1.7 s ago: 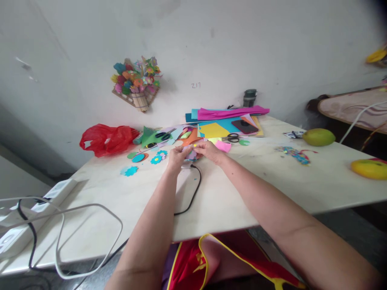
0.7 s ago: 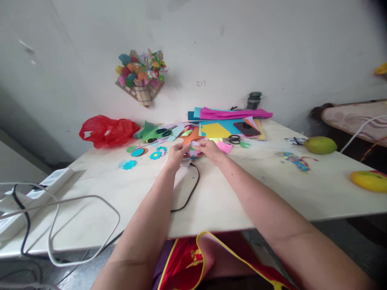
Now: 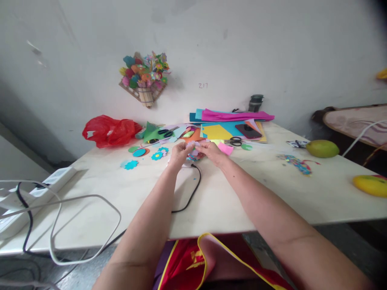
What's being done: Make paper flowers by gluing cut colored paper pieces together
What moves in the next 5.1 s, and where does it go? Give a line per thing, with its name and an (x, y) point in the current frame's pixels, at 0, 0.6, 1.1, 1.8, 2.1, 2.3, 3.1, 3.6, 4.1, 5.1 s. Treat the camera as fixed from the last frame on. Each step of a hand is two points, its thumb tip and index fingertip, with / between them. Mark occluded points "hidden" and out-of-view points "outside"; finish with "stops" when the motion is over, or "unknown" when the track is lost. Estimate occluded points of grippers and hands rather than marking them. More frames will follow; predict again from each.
lilac paper flower with green center: (193, 147) (193, 147) (193, 147) (194, 146) (194, 146) (194, 146) (194, 147) (194, 147) (191, 142) (155, 145)
left hand: (195, 144)/(189, 152) (192, 140)/(188, 150) (193, 143)/(187, 151) (195, 144)/(191, 152) (193, 142)/(191, 151) (194, 143)/(189, 151) (194, 144)/(190, 152) (191, 141)/(190, 150) (189, 142)/(186, 148) (157, 144)/(157, 148)
right hand: (193, 146)/(196, 152) (192, 147)/(196, 152) (192, 147)/(195, 152) (195, 144)/(198, 150) (196, 144)/(197, 149) (195, 144)/(196, 149) (193, 146)/(197, 150) (196, 142)/(197, 147) (190, 151)/(191, 151) (211, 135)/(212, 139)

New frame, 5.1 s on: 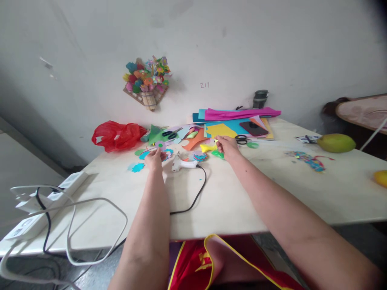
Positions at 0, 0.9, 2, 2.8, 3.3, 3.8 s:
lilac paper flower with green center: (160, 147) hidden (160, 157) (160, 157) hidden hidden
orange paper sheet: (195, 140) (195, 140) (195, 140) (195, 140) (198, 130) (199, 118)
right hand: (215, 134)/(216, 139) (209, 141)/(213, 147) (208, 147)/(205, 145) (209, 136)/(208, 134) (206, 137)/(204, 134) (203, 113)/(201, 118)

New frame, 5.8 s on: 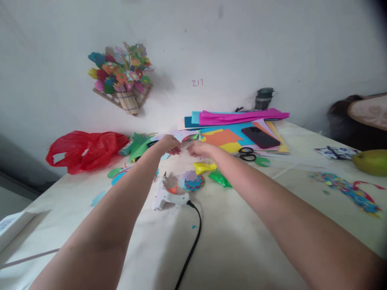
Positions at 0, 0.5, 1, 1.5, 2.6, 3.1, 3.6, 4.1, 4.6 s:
white glue gun: (168, 197) (168, 197) (168, 197) (168, 197) (170, 181) (167, 179) (170, 177) hidden hidden
pale blue paper flower: hidden hidden hidden hidden hidden hidden (203, 156) (241, 148) (207, 172)
stack of colored paper flower cutouts: (193, 181) (193, 181) (193, 181) (186, 182) (185, 184) hidden hidden hidden (258, 175)
left hand: (184, 146)/(182, 147) (175, 142)/(170, 147) unknown
right hand: (188, 153)/(186, 151) (196, 153)/(195, 153) (195, 168)/(189, 159) (191, 189)/(179, 179) (191, 187)/(190, 183) (189, 185)/(187, 183) (211, 154)/(206, 156) (247, 146)/(241, 145) (255, 175)/(255, 174)

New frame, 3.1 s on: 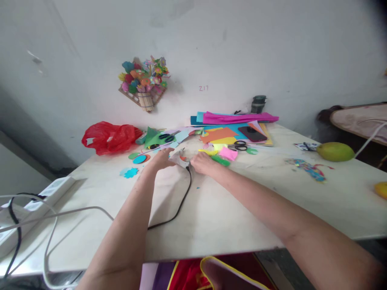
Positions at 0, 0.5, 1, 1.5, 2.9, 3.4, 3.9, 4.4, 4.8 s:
pale blue paper flower: hidden (206, 142) (235, 138) (209, 155) (236, 149) (235, 148) (229, 148) (218, 157) (217, 154)
stack of colored paper flower cutouts: hidden hidden hidden (245, 158) hidden (254, 157) stops
yellow clay packet: (208, 152) (208, 152) (208, 152) hidden (212, 153) (218, 151) (215, 151) stops
left hand: (174, 164)/(174, 150) (189, 160)/(190, 154) (191, 163)/(194, 160) (207, 152)/(207, 148) (215, 160)/(209, 151) (228, 167)/(215, 146) (218, 149)/(219, 156) (217, 153)/(214, 159) (206, 146)/(205, 149)
right hand: (194, 164)/(192, 164) (212, 141)/(208, 143) (239, 136)/(236, 136) (245, 158)/(245, 159) (241, 141)/(237, 146) (238, 138)/(234, 146) (229, 138)/(231, 146) (213, 147)/(217, 153) (215, 147)/(219, 153)

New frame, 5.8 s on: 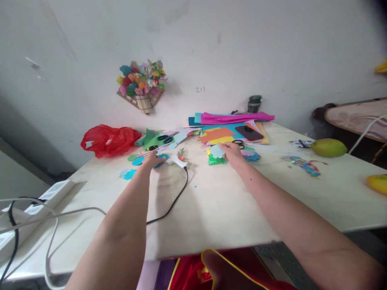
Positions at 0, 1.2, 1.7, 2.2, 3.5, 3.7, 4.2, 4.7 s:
pale blue paper flower: (217, 151) (216, 152) (215, 153) (214, 153) (179, 162) (182, 160) (200, 151) (201, 152)
turquoise paper flower: (129, 175) (129, 175) (117, 179) (105, 182) stops
turquoise paper circle: (138, 161) (138, 161) (138, 161) (138, 161) hidden (124, 161) (130, 160) (130, 160)
layered blue paper flowers: (161, 161) (153, 170) stops
right hand: (217, 143)/(223, 149) (215, 143)/(222, 150) (213, 144)/(220, 150) (211, 145)/(218, 151) (176, 153)/(182, 158) (179, 150)/(184, 156) (198, 143)/(205, 149) unknown

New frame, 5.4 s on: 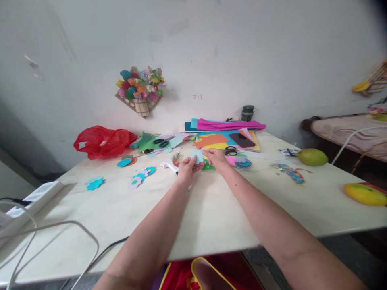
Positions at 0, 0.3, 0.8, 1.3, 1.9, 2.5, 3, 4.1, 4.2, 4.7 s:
pale blue paper flower: (198, 157) (198, 158) (201, 163) (203, 162) (205, 162) (202, 157) (194, 162) (197, 165) (197, 165) (198, 169)
pink clay packet: (230, 160) (230, 160) (230, 160) (230, 160) (230, 160) (230, 160) (230, 160) (225, 159) (225, 159) (227, 153)
left hand: (198, 155)/(195, 160) (200, 159)/(198, 160) (203, 164)/(201, 164) (202, 164)/(201, 165) (203, 167)/(202, 156) (203, 163)/(201, 161) (194, 160)/(191, 164) unknown
right hand: (200, 149)/(205, 156) (201, 150)/(203, 156) (198, 155)/(203, 159) (226, 144)/(225, 145) (205, 157)/(203, 156) (207, 157)/(204, 155) (221, 151)/(218, 149) (228, 160)/(225, 153) (225, 163)/(224, 155) (224, 158)/(226, 148)

